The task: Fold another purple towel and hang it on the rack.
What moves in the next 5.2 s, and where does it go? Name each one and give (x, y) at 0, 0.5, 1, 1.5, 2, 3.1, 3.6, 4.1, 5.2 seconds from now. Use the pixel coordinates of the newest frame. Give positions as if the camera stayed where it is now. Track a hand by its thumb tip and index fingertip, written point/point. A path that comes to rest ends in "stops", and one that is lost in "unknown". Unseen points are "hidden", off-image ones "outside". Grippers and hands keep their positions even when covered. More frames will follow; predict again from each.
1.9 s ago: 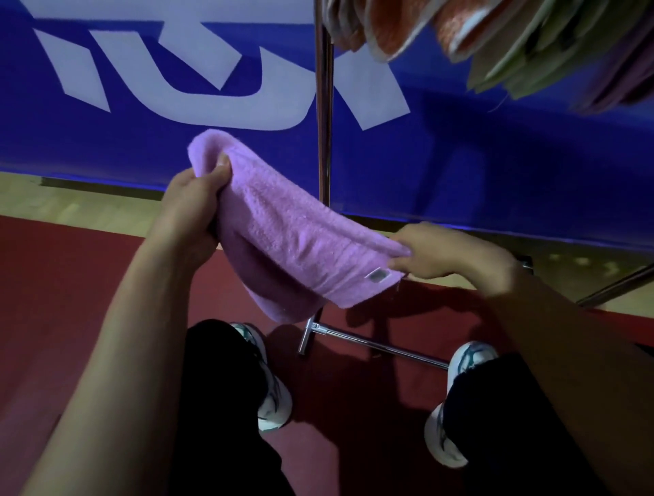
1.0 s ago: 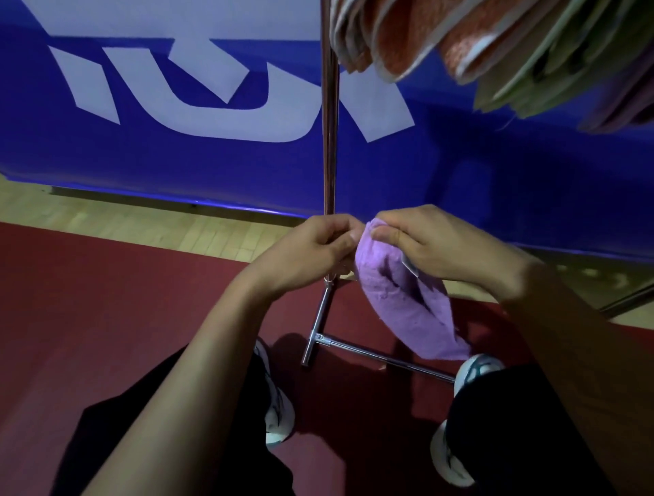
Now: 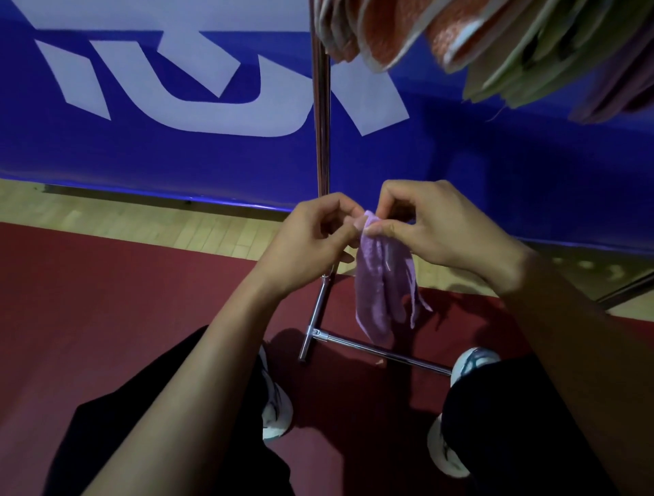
light purple towel: (383, 278) (365, 288) (324, 260) (295, 262) (333, 277) (373, 275) (375, 281) (373, 281) (381, 282)
left hand: (366, 217)/(360, 226) (378, 242)/(357, 232) (274, 165)/(265, 170) (212, 172)/(204, 180) (228, 173)/(216, 183) (353, 216)/(336, 227) (373, 220)/(362, 229) (377, 226)/(369, 235) (381, 225)/(371, 229)
right hand: (363, 229)/(381, 226) (355, 226)/(369, 223) (371, 274)/(385, 262) (400, 289)/(424, 282) (401, 234)/(391, 223) (379, 223)/(375, 235) (364, 225)/(374, 220) (381, 212)/(373, 213) (367, 220)/(379, 223)

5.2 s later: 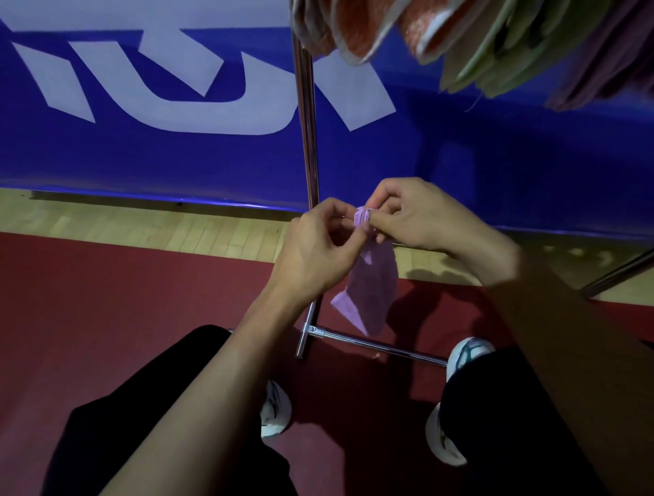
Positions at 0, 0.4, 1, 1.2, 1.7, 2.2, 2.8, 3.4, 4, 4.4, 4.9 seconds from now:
light purple towel: (370, 276) (361, 278) (365, 275) (361, 283) (336, 296) (306, 241) (288, 244) (298, 254) (303, 255) (334, 281) (355, 215)
left hand: (368, 220)/(358, 223) (363, 217)/(352, 226) (358, 231)/(351, 231) (350, 246)/(345, 244) (306, 231)/(300, 233) (258, 192)/(254, 199) (264, 189)/(264, 194) (268, 190)/(267, 198) (279, 202)/(278, 207) (271, 224)/(266, 228) (255, 142)/(298, 167)
right hand: (354, 215)/(366, 217) (360, 220)/(357, 211) (392, 226)/(356, 213) (383, 279)/(357, 224) (374, 286)/(373, 269) (359, 249)/(359, 227) (342, 268)/(343, 244) (351, 249)/(363, 221) (354, 292)/(354, 264) (375, 260)/(409, 258) (432, 169)/(392, 188)

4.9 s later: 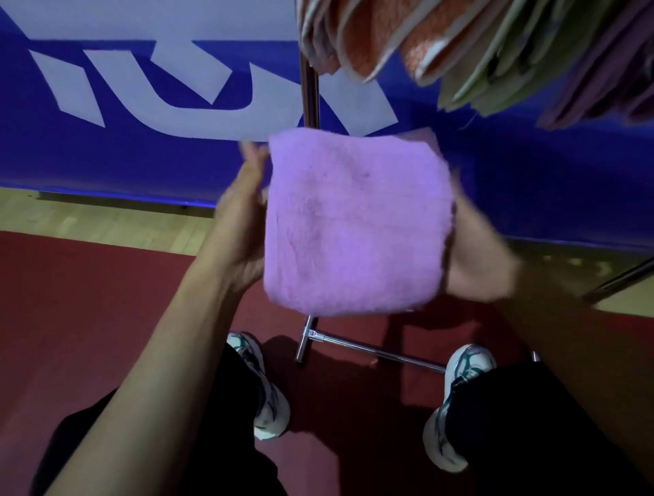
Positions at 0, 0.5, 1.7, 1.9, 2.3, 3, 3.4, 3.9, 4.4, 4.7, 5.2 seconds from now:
light purple towel: (356, 223) (362, 340) (354, 282) (362, 278) (365, 279) (361, 261) (353, 262) (352, 262) (366, 255) (378, 265) (391, 314)
left hand: (262, 153)/(302, 176) (313, 271)/(288, 232) (324, 251)/(334, 241) (337, 266)/(331, 247) (330, 265)/(321, 258) (335, 242)/(319, 235) (329, 238)/(303, 239) (317, 262)/(305, 254) (324, 241)/(315, 236) (339, 248)/(331, 238) (347, 264)/(342, 254)
right hand: (430, 180)/(392, 198) (382, 290)/(377, 274) (391, 286)/(381, 266) (408, 271)/(399, 265) (401, 268)/(395, 262) (410, 249)/(402, 231) (399, 241)/(388, 226) (390, 245)/(388, 234) (410, 229)/(401, 221) (433, 243)/(437, 243) (436, 281)/(440, 287)

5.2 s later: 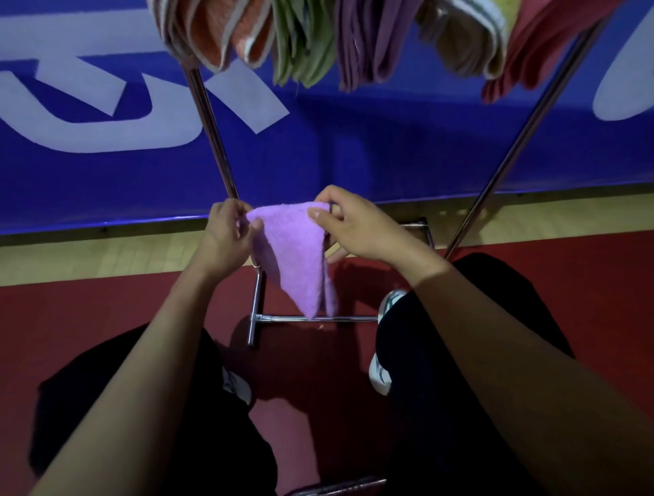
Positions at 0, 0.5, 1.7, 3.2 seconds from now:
light purple towel: (294, 251) (313, 247) (434, 238) outside
left hand: (257, 224)/(251, 217) (308, 235)/(324, 219) (399, 203)/(391, 177) (641, 11)/outside
right hand: (312, 211)/(318, 217) (312, 186)/(319, 195) (400, 177)/(389, 185) outside

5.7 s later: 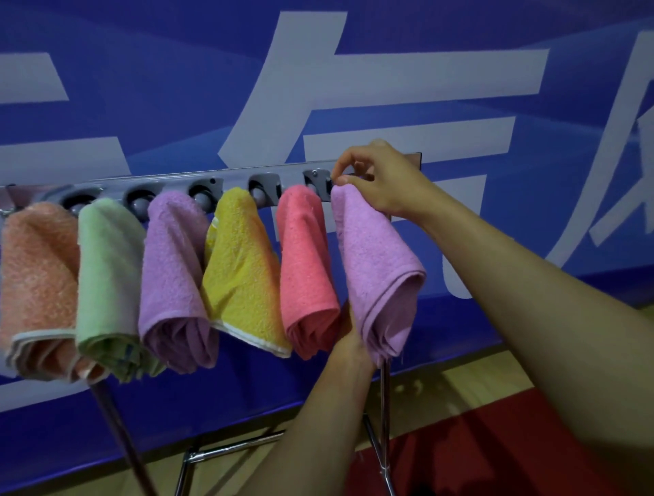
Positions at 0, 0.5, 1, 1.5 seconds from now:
light purple towel: (376, 268) (364, 278) (360, 283) (359, 277)
right hand: (338, 181)/(336, 181) (325, 198)/(327, 205) (324, 197)/(330, 211) (322, 210)/(325, 196)

